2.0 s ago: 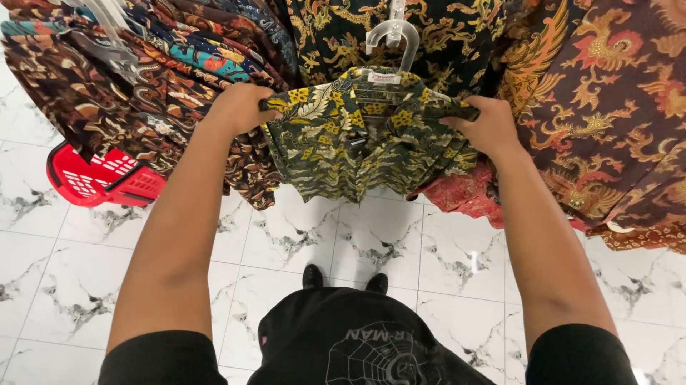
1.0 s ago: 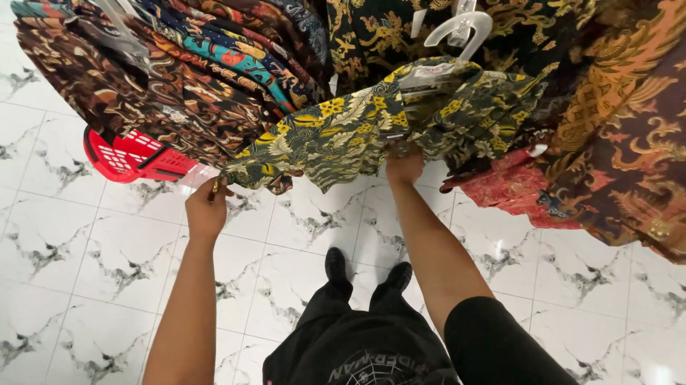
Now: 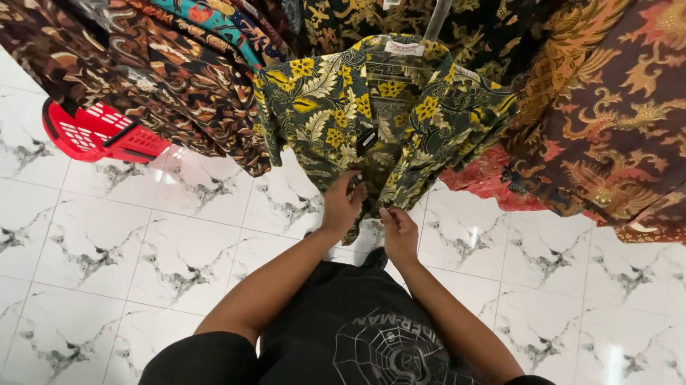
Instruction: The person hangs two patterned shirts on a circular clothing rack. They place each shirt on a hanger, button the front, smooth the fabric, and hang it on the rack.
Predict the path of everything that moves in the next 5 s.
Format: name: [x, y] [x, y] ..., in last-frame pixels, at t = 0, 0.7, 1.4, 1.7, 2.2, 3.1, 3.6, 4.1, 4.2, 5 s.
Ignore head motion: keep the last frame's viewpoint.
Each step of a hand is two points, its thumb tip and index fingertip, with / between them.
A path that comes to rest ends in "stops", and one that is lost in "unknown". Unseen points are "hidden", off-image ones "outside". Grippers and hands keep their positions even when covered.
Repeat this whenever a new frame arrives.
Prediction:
green and yellow floral batik shirt on hanger: [375, 126] [372, 111] [371, 122] [373, 120] stops
left hand: [359, 183]/[358, 170] [364, 194]/[366, 193] [373, 199]/[375, 195] [381, 201]/[381, 195] [382, 199]/[380, 192] [382, 209]/[404, 195] [386, 206]/[393, 197] [388, 207]/[390, 197] [390, 209]/[391, 199] [379, 210]/[384, 200]
right hand: [384, 209]/[381, 214] [390, 196]/[392, 198] [393, 197]/[396, 197] [390, 202]/[388, 201] [390, 206]/[391, 201] [388, 211]/[392, 213] [404, 208]/[405, 202] [398, 209]/[397, 202] [401, 208]/[399, 202] [389, 191]/[404, 189]

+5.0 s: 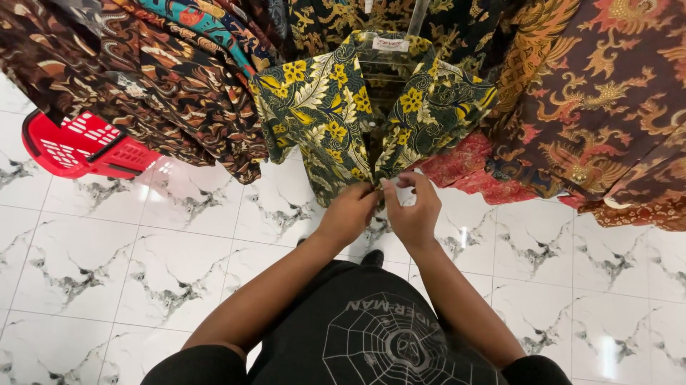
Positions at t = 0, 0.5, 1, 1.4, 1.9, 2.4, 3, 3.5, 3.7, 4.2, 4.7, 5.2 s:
green and yellow floral batik shirt on hanger: [368, 118] [365, 113] [369, 112] [372, 113] [369, 110] [372, 113] [373, 114] [373, 112] [375, 111] [375, 112] [381, 109] [386, 117]
left hand: [375, 202]/[379, 192] [370, 192]/[372, 187] [373, 177]/[375, 168] [368, 157]/[366, 160] [370, 165]/[360, 144] [376, 163]/[381, 156] [378, 166]/[373, 158] [383, 162]/[377, 156] [380, 161]/[381, 156] [383, 166]/[389, 155] [398, 165]/[417, 148] [402, 168]/[407, 154]
right hand: [384, 181]/[399, 178] [378, 159]/[385, 165] [391, 160]/[389, 169] [394, 173]/[394, 174] [419, 164]/[413, 165] [401, 167]/[397, 166] [393, 166]/[389, 168] [391, 167]/[394, 166] [386, 167]/[396, 162] [396, 162]/[403, 161] [412, 160]/[413, 160] [420, 158]/[421, 160]

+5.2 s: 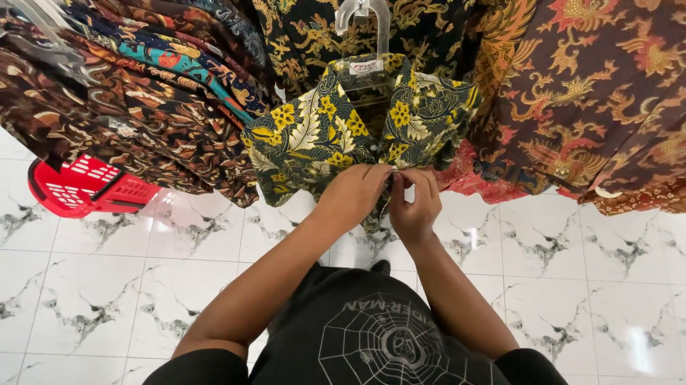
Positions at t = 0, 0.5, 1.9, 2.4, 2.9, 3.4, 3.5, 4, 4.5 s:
green and yellow floral batik shirt on hanger: [362, 134] [361, 132] [367, 124] [350, 118] [364, 127] [373, 131] [372, 130] [376, 128] [379, 120]
left hand: [384, 182]/[387, 167] [389, 180]/[390, 169] [365, 145]/[358, 146] [362, 150]/[355, 150] [373, 132]/[367, 134] [380, 133]/[376, 137] [379, 133]/[375, 137] [378, 133]/[375, 138] [373, 141]/[413, 103]
right hand: [398, 170]/[400, 172] [398, 171]/[398, 172] [380, 159]/[386, 160] [366, 122]/[383, 129] [389, 143]/[388, 148] [392, 148]/[388, 155] [392, 148]/[388, 154] [379, 147]/[390, 150] [394, 141]/[401, 143]

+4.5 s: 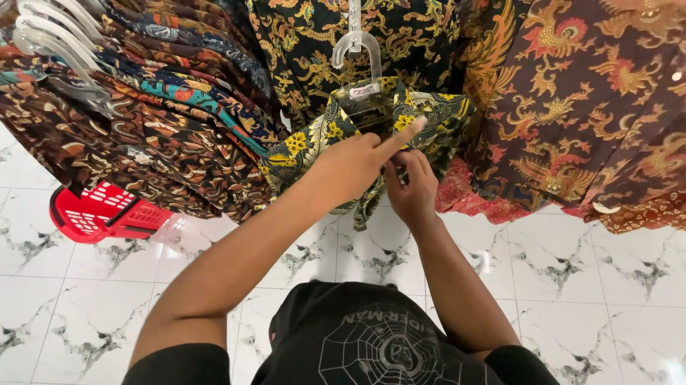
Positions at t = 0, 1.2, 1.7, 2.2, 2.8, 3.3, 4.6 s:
green and yellow floral batik shirt on hanger: [373, 139] [376, 138] [370, 139] [365, 140] [352, 150] [342, 144] [327, 150]
left hand: [368, 158]/[403, 122] [374, 156]/[402, 138] [367, 162]/[390, 143] [363, 160]/[389, 139] [328, 91]/[320, 98] [295, 122]/[287, 114] [240, 211]/[239, 227]
right hand: [388, 159]/[395, 161] [411, 154]/[411, 153] [397, 154]/[397, 148] [385, 157]/[388, 165] [392, 94]/[392, 75] [397, 111]/[412, 108] [297, 213]/[285, 235]

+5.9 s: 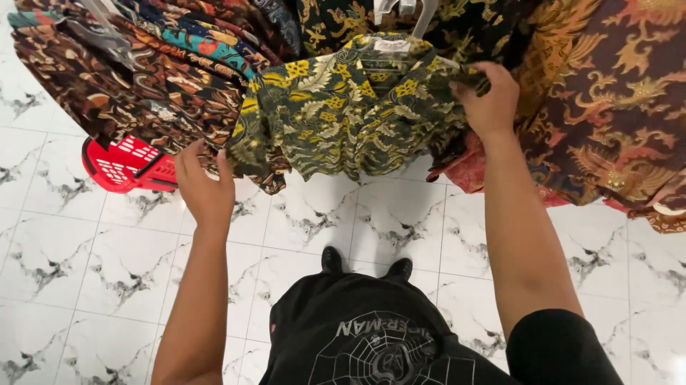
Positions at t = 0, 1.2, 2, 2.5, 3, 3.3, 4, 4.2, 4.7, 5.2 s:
green and yellow floral batik shirt on hanger: [354, 115] [400, 126] [414, 128] [408, 140] [426, 161] [452, 168] [419, 157] [422, 158] [386, 158] [389, 168]
left hand: [216, 152]/[202, 142] [562, 214]/[551, 210] [580, 224]/[573, 223] [416, 203]/[413, 201] [360, 167]/[352, 157] [387, 154]/[380, 150] [324, 192]/[329, 216] [295, 186]/[300, 209] [290, 219]/[286, 241] [277, 204]/[277, 226]
right hand: [452, 79]/[468, 65] [515, 229]/[529, 215] [513, 205]/[514, 209] [468, 216]/[462, 245] [524, 246]/[503, 255] [578, 256]/[550, 259] [559, 211]/[550, 226] [554, 194]/[541, 208] [462, 235]/[466, 245] [505, 213]/[497, 228]

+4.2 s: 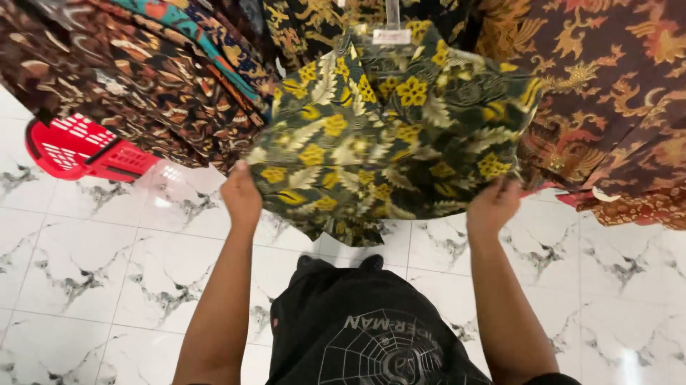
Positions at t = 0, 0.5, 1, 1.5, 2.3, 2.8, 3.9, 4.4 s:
green and yellow floral batik shirt on hanger: [381, 139] [347, 140] [351, 148] [341, 153] [343, 158] [345, 168] [340, 180] [338, 177]
left hand: [252, 165]/[257, 190] [248, 201]/[243, 223] [232, 183]/[233, 207] [240, 225]/[240, 237] [240, 225]/[239, 239] [249, 255]/[255, 268] [259, 284]/[245, 297] [249, 270]/[252, 285]
right hand: [504, 177]/[493, 191] [421, 218]/[424, 229] [460, 195]/[453, 211] [400, 243]/[406, 259] [441, 223]/[445, 239] [430, 264]/[426, 278] [404, 293]/[416, 288] [445, 261]/[443, 275]

